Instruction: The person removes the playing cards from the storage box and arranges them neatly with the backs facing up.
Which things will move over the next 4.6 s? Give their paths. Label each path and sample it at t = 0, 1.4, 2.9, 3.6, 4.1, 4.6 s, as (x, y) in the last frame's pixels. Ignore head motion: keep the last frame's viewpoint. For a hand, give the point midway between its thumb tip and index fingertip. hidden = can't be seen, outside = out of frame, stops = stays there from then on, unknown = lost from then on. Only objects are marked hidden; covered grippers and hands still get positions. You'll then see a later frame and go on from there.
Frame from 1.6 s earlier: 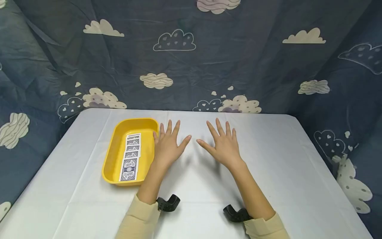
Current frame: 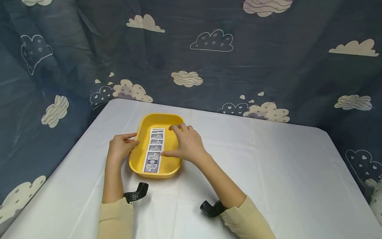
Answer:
blue-backed playing card: (152, 162) (150, 159) (150, 160) (149, 159) (150, 157) (170, 135)
right hand: (172, 142) (155, 160) (154, 161) (153, 160) (153, 159) (174, 135)

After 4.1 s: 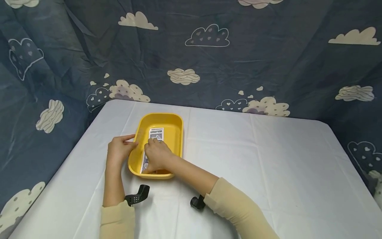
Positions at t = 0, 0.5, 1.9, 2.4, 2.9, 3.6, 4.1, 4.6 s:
blue-backed playing card: (149, 158) (168, 135) (209, 152) stops
blue-backed playing card: hidden (152, 157) (152, 157) (152, 157) (152, 157) (149, 157) (149, 157) (154, 145)
right hand: (152, 159) (172, 135) (205, 145) (178, 136) (149, 154) (154, 157) (152, 156) (155, 144)

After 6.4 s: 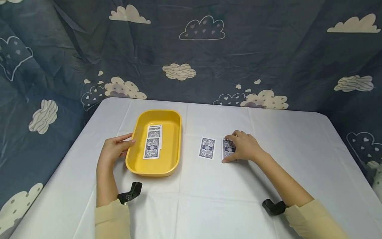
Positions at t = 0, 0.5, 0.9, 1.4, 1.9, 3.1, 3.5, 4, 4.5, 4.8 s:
blue-backed playing card: (152, 148) (152, 148) (152, 148) (152, 148) (152, 148) (147, 149) (148, 141) (179, 127) (219, 130) (239, 136)
right hand: (229, 149) (229, 150) (226, 146) (200, 140) (167, 139) (151, 148) (152, 139) (182, 128) (221, 130) (240, 137)

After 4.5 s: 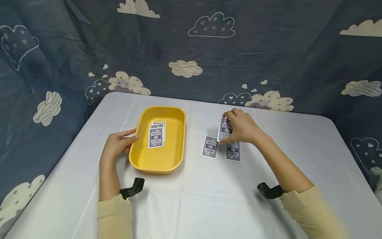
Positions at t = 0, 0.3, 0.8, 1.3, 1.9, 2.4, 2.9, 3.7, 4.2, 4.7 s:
blue-backed playing card: (226, 130) (245, 137) (254, 150) stops
blue-backed playing card: (156, 137) (156, 137) (156, 137) (156, 137) (156, 137) (156, 137) (151, 137) (151, 139) (153, 128) (176, 123)
right hand: (227, 130) (245, 137) (252, 150) (246, 145) (198, 130) (163, 134) (154, 137) (157, 139) (160, 129) (182, 123)

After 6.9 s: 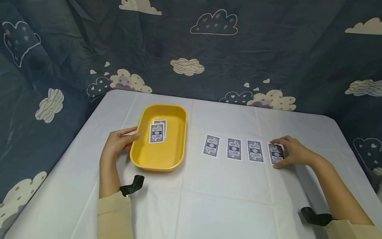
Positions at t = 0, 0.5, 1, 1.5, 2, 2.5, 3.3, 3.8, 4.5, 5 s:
blue-backed playing card: (157, 133) (157, 133) (157, 133) (157, 133) (157, 133) (154, 134) (153, 135) (160, 124) (212, 119) (248, 132)
right hand: (275, 153) (252, 139) (206, 125) (165, 130) (157, 135) (159, 134) (158, 134) (165, 124) (216, 121) (250, 133)

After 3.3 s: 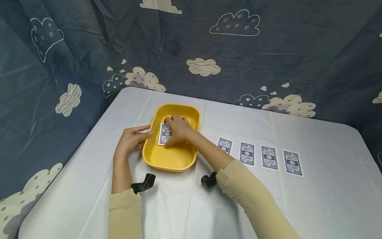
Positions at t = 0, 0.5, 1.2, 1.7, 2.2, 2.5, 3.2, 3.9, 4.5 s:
blue-backed playing card: (166, 135) (174, 124) (227, 121) (264, 137) (298, 152) (314, 162) (318, 167) stops
right hand: (170, 134) (178, 124) (231, 124) (266, 138) (298, 153) (312, 163) (318, 167) (246, 129) (186, 121)

